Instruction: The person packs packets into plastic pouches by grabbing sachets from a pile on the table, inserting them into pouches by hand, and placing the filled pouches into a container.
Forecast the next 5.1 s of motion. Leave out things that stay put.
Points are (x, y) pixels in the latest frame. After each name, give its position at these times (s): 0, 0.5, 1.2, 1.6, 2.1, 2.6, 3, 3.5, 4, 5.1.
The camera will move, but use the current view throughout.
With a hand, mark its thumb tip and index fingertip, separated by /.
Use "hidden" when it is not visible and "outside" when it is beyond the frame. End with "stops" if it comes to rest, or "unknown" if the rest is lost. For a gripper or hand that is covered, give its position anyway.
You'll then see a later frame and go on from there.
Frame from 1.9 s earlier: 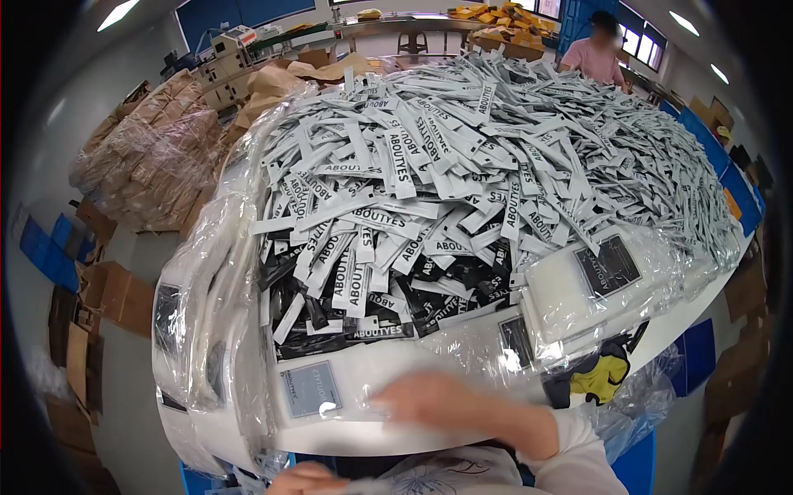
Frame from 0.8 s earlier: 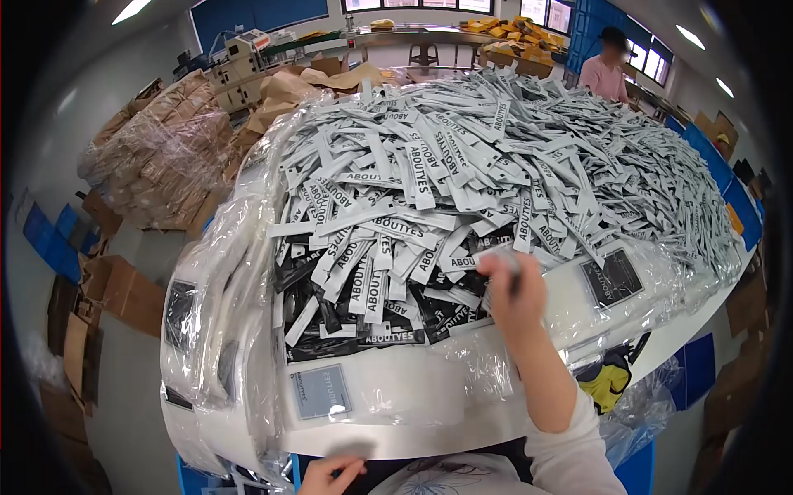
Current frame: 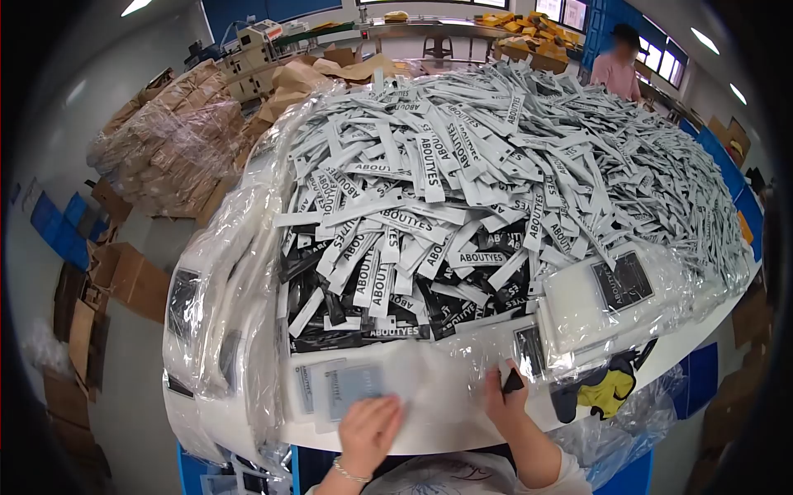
frosted pouch with grey label: (378, 386) (388, 415) (395, 423) (409, 422) (425, 422) (413, 450) (361, 484) hidden hidden hidden
bunch of black and white sachets: (509, 379) (445, 426) (470, 425) (430, 438) (422, 437) (409, 457) hidden hidden hidden hidden
bunch of black and white sachets: hidden hidden hidden hidden hidden hidden hidden (529, 237) (532, 335) (492, 465)
left hand: (398, 412)/(396, 405) (442, 431)/(424, 386) (445, 438)/(407, 381) (444, 442)/(415, 380) (425, 427)/(415, 398) (379, 429)/(390, 424) (333, 493)/(337, 480) (315, 492)/(307, 475) (378, 417)/(371, 390) (378, 414)/(374, 395)
right hand: (477, 374)/(484, 377) (429, 433)/(435, 420) (444, 422)/(426, 395) (436, 437)/(441, 416) (440, 419)/(442, 401) (432, 437)/(429, 429) (435, 388)/(423, 369) (515, 259)/(516, 249) (541, 345)/(553, 340) (486, 466)/(488, 448)

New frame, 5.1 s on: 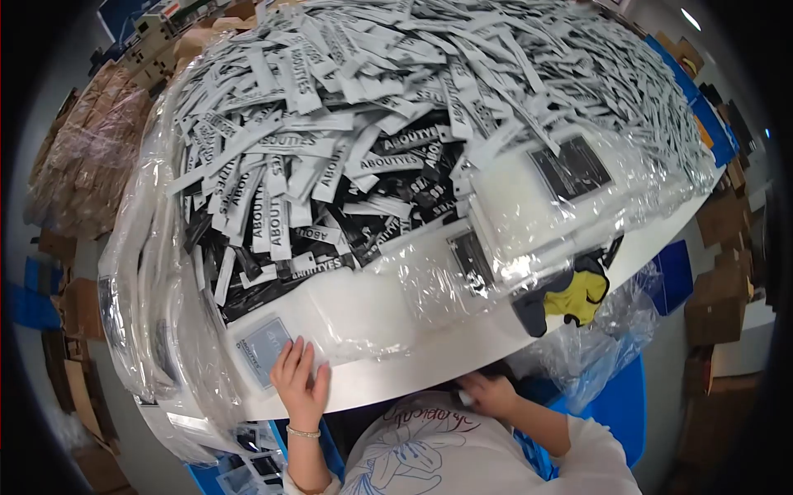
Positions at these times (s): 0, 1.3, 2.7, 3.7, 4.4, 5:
frosted pouch with grey label: (316, 328) (316, 328) (307, 360) (319, 385) (354, 377) (367, 389)
bunch of black and white sachets: (468, 396) (446, 388) (499, 380) (408, 339) (385, 391) (371, 402)
left hand: (324, 367)/(311, 347) (313, 359)/(299, 339) (326, 390)/(324, 382) (370, 403)/(318, 350) (399, 402)/(339, 328) (359, 379)/(352, 356)
right hand: (462, 397)/(458, 378) (435, 396)/(432, 390) (487, 376)/(490, 375) (400, 343)/(394, 351) (390, 390)/(373, 377) (386, 377)/(378, 364)

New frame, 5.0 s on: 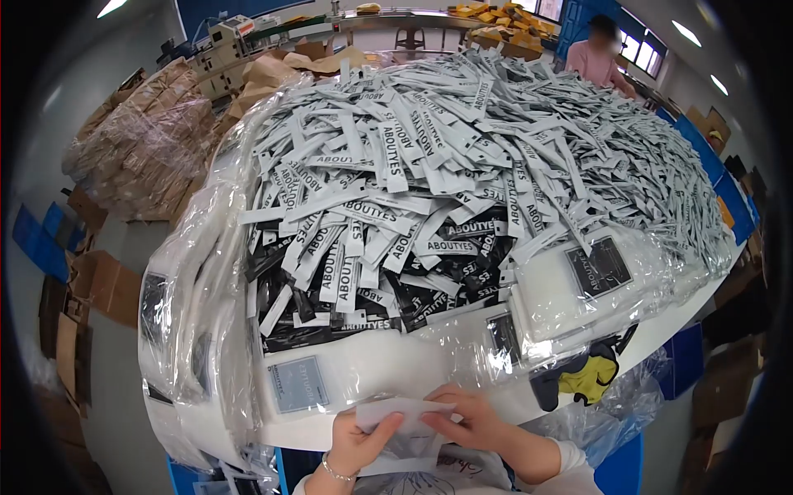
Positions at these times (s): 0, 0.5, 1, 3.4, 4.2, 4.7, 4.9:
frosted pouch with grey label: (347, 375) (347, 375) (347, 375) (376, 375) (371, 378) (393, 393) (395, 394)
bunch of black and white sachets: hidden hidden (455, 227) (424, 396) (423, 412) (416, 401) (415, 405)

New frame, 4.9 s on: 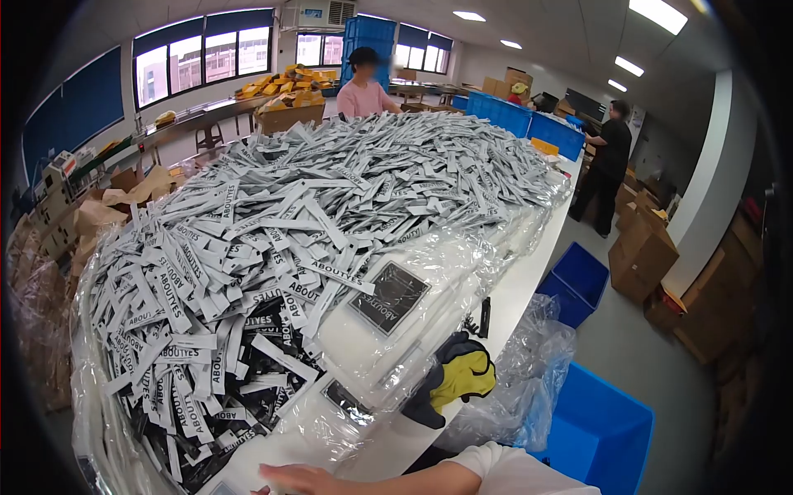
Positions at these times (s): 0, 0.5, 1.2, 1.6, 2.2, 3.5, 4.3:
frosted pouch with grey label: (275, 485) outside outside hidden hidden hidden hidden
frosted pouch with grey label: hidden (251, 485) (251, 485) (251, 485) (251, 485) (278, 483) (277, 477)
bunch of black and white sachets: (304, 486) outside outside hidden hidden hidden hidden
bunch of black and white sachets: hidden hidden hidden hidden (282, 333) (346, 427) (313, 457)
left hand: outside/(257, 488) outside/(267, 480) outside outside outside (306, 494)/(290, 484) outside/(278, 480)
right hand: outside/(265, 484) outside outside/(295, 489) (259, 445)/(259, 428) (288, 339)/(288, 334) (333, 435)/(337, 434) (331, 436)/(299, 432)

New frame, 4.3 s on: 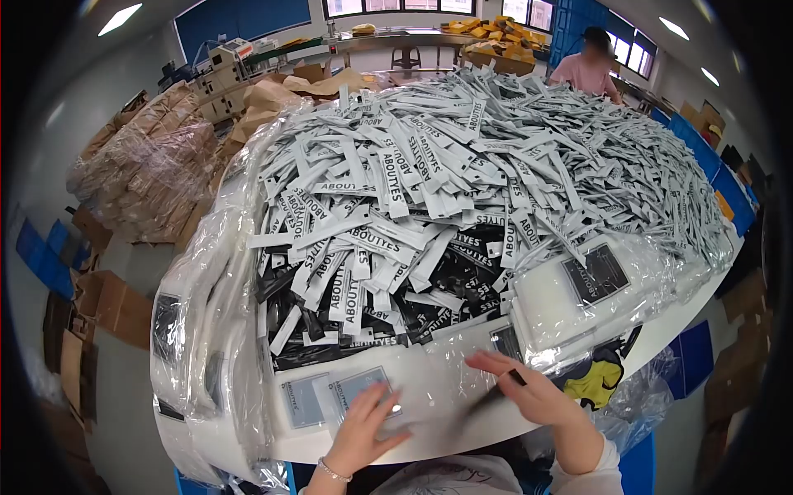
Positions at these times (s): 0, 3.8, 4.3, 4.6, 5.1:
frosted pouch with grey label: (387, 392) (371, 388) (361, 386) (363, 398) (377, 441)
bunch of black and white sachets: (493, 396) hidden (506, 446) (490, 424) (423, 454)
left hand: (407, 435)/(403, 400) outside (364, 422)/(361, 405) (378, 437)/(377, 419) (428, 456)/(387, 415)
right hand: (530, 382)/(492, 365) (525, 471)/(531, 465) (486, 439)/(487, 439) (464, 425)/(472, 426) (412, 460)/(407, 438)

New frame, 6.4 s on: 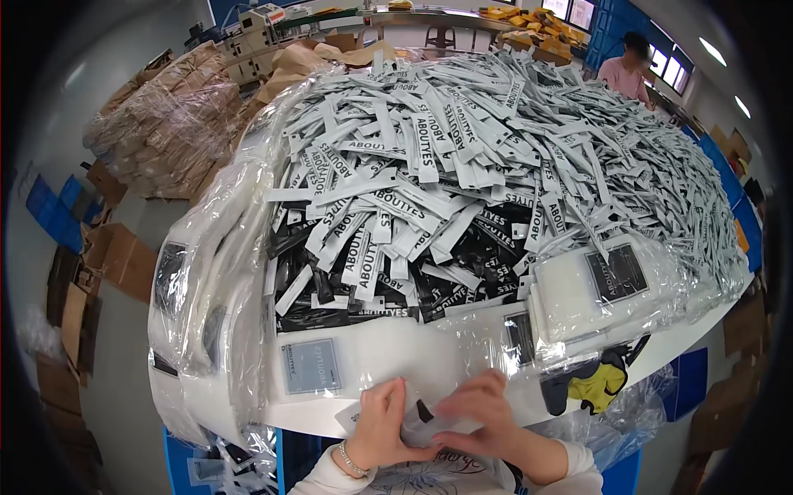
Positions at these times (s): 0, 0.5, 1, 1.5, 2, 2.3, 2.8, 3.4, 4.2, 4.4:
frosted pouch with grey label: (403, 421) (422, 416) (446, 425) outside hidden hidden hidden hidden hidden hidden
bunch of black and white sachets: (424, 413) (411, 424) (407, 436) hidden hidden hidden hidden hidden hidden hidden
bunch of black and white sachets: hidden hidden hidden hidden hidden hidden (346, 295) (461, 372) (511, 367) (496, 363)
blue plastic bin of filled pouches: (223, 464) (223, 464) (223, 464) (223, 464) (217, 482) (223, 480) (217, 463) stops
left hand: (435, 447)/(402, 379) (411, 428)/(401, 396) (402, 442)/(400, 415) outside/(249, 487) (291, 479)/(282, 478) (293, 476)/(285, 477) (313, 434)/(309, 430) (284, 324)/(282, 322) (369, 395)/(363, 364) (360, 393)/(355, 371)
right hand: (429, 438)/(439, 407) (428, 418)/(427, 393) (433, 422)/(429, 417) (429, 417)/(418, 402) (427, 386)/(414, 372) (397, 384)/(384, 371) (373, 318)/(352, 305) (472, 351)/(467, 333) (489, 354)/(494, 348) (475, 358)/(485, 361)

